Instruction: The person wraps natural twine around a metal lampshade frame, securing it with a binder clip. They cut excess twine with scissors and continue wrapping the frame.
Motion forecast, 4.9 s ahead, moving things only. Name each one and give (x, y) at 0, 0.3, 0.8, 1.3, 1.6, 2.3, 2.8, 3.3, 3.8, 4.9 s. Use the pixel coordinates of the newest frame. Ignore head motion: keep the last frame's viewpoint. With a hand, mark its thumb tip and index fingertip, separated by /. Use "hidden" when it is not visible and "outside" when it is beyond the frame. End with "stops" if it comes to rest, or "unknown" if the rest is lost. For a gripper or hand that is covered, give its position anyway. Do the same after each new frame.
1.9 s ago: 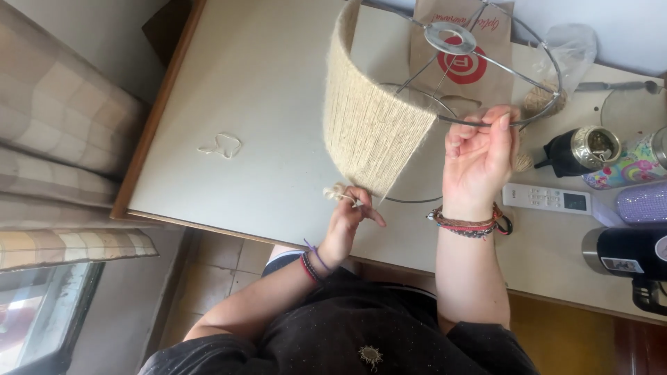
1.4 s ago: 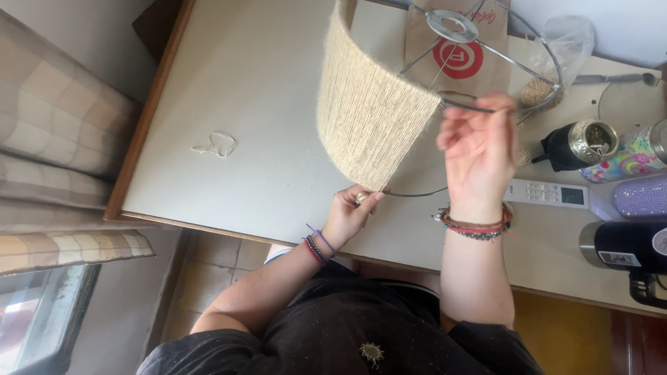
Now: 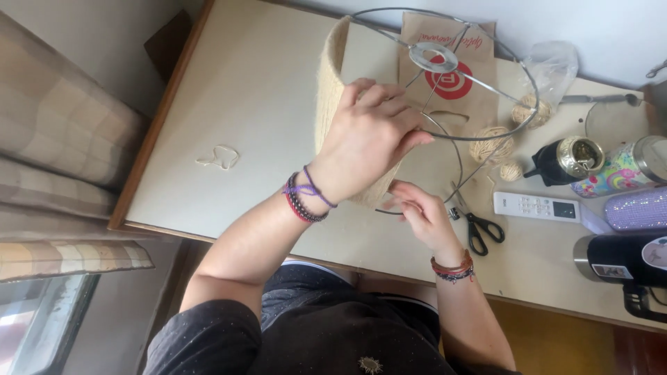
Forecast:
wire lampshade frame partly wrapped in twine: (417, 104) (414, 98) (418, 109) (415, 123) (413, 130) (412, 132) (412, 129) (412, 129) (411, 128) (418, 126)
twine strand with small bundle: hidden hidden hidden (413, 182) (405, 195) hidden hidden (401, 209) (403, 206) (406, 189)
left hand: (434, 137)/(415, 129) (431, 132)/(407, 140) (425, 151)/(404, 152) (412, 205)/(395, 197) (402, 220)/(386, 211) (413, 199)/(398, 198) (406, 193)/(394, 193) (409, 202)/(382, 196) (398, 200)/(389, 196) (420, 189)/(415, 181)
right hand: (402, 203)/(388, 186) (458, 170)/(417, 144) (410, 164)/(427, 153) (400, 189)/(405, 171) (389, 201)/(396, 181) (388, 208)/(404, 190) (397, 208)/(404, 201) (402, 210)/(403, 211) (409, 207)/(398, 205) (428, 224)/(426, 221)

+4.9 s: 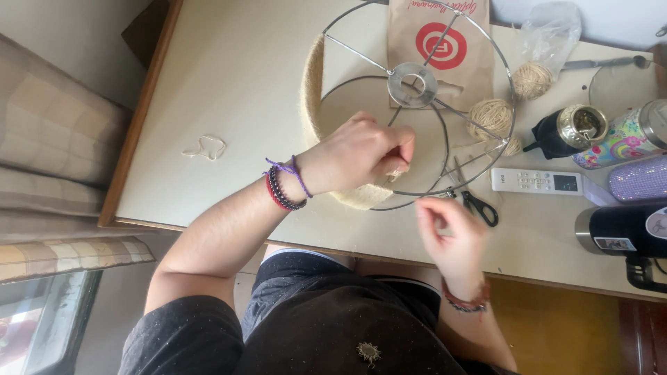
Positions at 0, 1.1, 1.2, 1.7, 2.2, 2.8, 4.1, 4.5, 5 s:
wire lampshade frame partly wrapped in twine: (406, 104) (397, 97) (387, 92) (371, 84) stops
twine strand with small bundle: (395, 172) (408, 156) (392, 156) (363, 154) (357, 168) (374, 193) (392, 211) (380, 215) (414, 204)
left hand: (409, 171)/(404, 163) (390, 162)/(381, 159) (376, 146)/(364, 146) (354, 190)/(346, 157) (353, 182)/(355, 180) (362, 193)/(362, 194) (380, 205)/(380, 205) (383, 203)/(379, 206) (368, 198)/(364, 198)
right hand: (421, 207)/(418, 203) (412, 157)/(414, 152) (402, 155)/(402, 149) (370, 155)/(367, 152) (378, 144)/(373, 134) (379, 198)/(377, 195) (427, 203)/(434, 207) (377, 215)/(387, 210) (438, 208)/(441, 205)

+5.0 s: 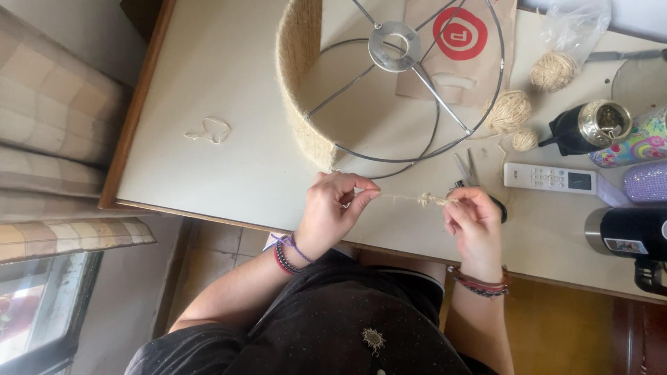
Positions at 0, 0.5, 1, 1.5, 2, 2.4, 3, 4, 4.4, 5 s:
wire lampshade frame partly wrapped in twine: (388, 70) (388, 70) (388, 70) (388, 70) (390, 71) (366, 65) (380, 67) (383, 72) (394, 67) (400, 58)
twine strand with small bundle: (425, 199) (483, 186) (366, 199) (394, 222) (388, 202) (389, 201) (390, 196) (374, 152) (384, 152) (354, 236)
left hand: (379, 191)/(375, 191) (338, 173)/(344, 174) (372, 188)/(375, 185) (392, 244)/(388, 242) (317, 179)/(311, 161) (363, 151)/(364, 144) (379, 150)/(370, 151) (389, 135)/(385, 146) (380, 200)/(374, 211) (367, 183)/(358, 179)
right hand: (448, 202)/(452, 200) (499, 186)/(504, 190) (387, 186)/(374, 183) (357, 163)/(350, 166) (354, 155)/(360, 160) (361, 156)/(365, 159) (372, 134)/(384, 149) (409, 192)/(414, 173) (403, 139)/(407, 134) (451, 91)/(451, 90)

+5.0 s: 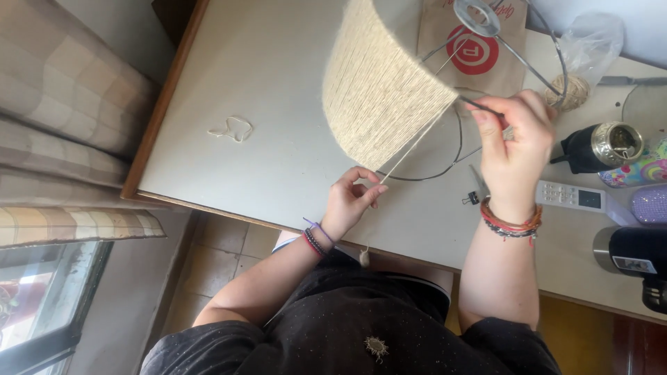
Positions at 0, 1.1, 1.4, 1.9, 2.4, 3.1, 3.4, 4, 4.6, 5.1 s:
wire lampshade frame partly wrapped in twine: (432, 71) (427, 78) (429, 80) (431, 78) (432, 81) (436, 86) (431, 88) (434, 93) (436, 77) (432, 80)
twine strand with small bundle: (368, 240) (357, 250) (357, 250) (361, 248) (361, 248) hidden hidden (450, 74) (448, 163) (452, 130)
left hand: (384, 189)/(375, 185) (394, 191)/(383, 211) (391, 188)/(384, 203) (395, 203)/(399, 184) (391, 186)/(384, 199) (370, 200)/(354, 187) (443, 143)/(427, 128) (442, 126)/(425, 127) (444, 164)/(441, 168) (443, 123)/(449, 139)
right hand: (479, 104)/(477, 103) (400, 192)/(405, 190) (396, 192)/(407, 191) (399, 185)/(409, 193) (396, 190)/(401, 187) (401, 200)/(399, 182) (399, 201)/(400, 174) (525, 137)/(449, 84) (482, 114)/(466, 99) (453, 124)/(450, 112)

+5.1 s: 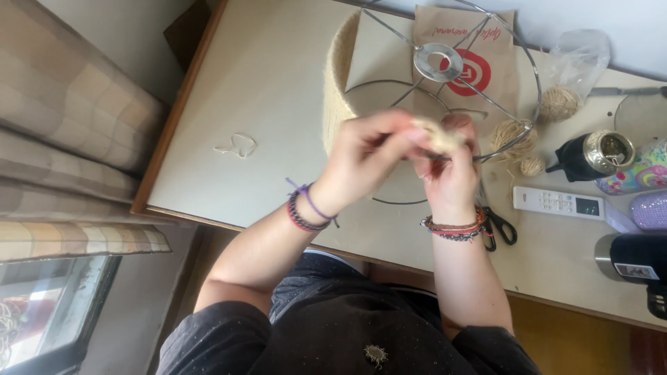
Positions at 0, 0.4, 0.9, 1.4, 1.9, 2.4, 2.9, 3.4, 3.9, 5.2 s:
wire lampshade frame partly wrapped in twine: (425, 94) (425, 96) (421, 97) (414, 102) (415, 101) (415, 101) (413, 100) (417, 94) (413, 99) (422, 108)
twine strand with small bundle: (440, 138) (385, 190) (385, 200) (377, 209) (380, 215) (437, 235) (315, 227) (379, 205) hidden (436, 97)
left hand: (431, 132)/(437, 146) (384, 211)/(384, 216) (386, 183)/(395, 189) (378, 199)/(386, 205) (380, 202)/(389, 208) (365, 194)/(377, 200) (368, 203)/(376, 211) (378, 208)/(385, 217) (383, 195)/(379, 211) (435, 149)/(434, 133)
right hand: (445, 135)/(442, 123) (451, 138)/(452, 127) (438, 142)/(440, 134) (426, 170)/(421, 162) (387, 222)/(391, 217) (442, 235)/(442, 228) (377, 208)/(378, 197) (383, 197)/(385, 196) (397, 206)/(400, 204) (522, 149)/(442, 103)

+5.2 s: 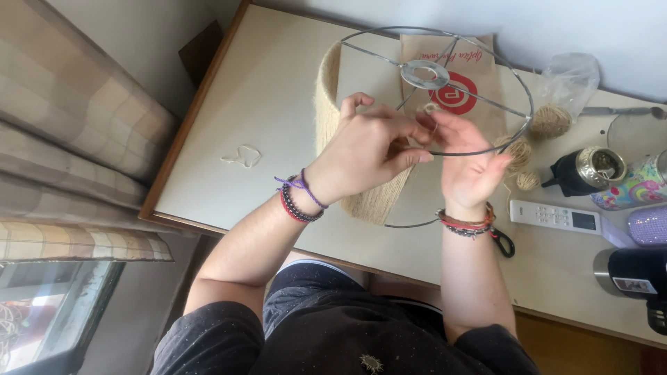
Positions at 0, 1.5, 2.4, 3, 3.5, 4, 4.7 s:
wire lampshade frame partly wrapped in twine: (417, 120) (402, 115) stops
twine strand with small bundle: (429, 109) (368, 177) (358, 196) (354, 197) (354, 207) stops
black binder clip: (465, 216) (465, 216) (465, 216) (461, 223) (407, 232) (406, 238) (402, 189)
left hand: (429, 158)/(428, 143) (356, 180)/(358, 178) (363, 198)/(353, 196) (356, 200)/(344, 200) (352, 201)/(348, 200) (350, 202)/(347, 200) (346, 202)/(346, 198)
right hand: (510, 157)/(436, 116) (455, 155)/(425, 168) (415, 214)/(417, 207) (466, 223)/(467, 218) (418, 229)/(404, 218) (400, 241)/(398, 240) (397, 191)/(399, 180)

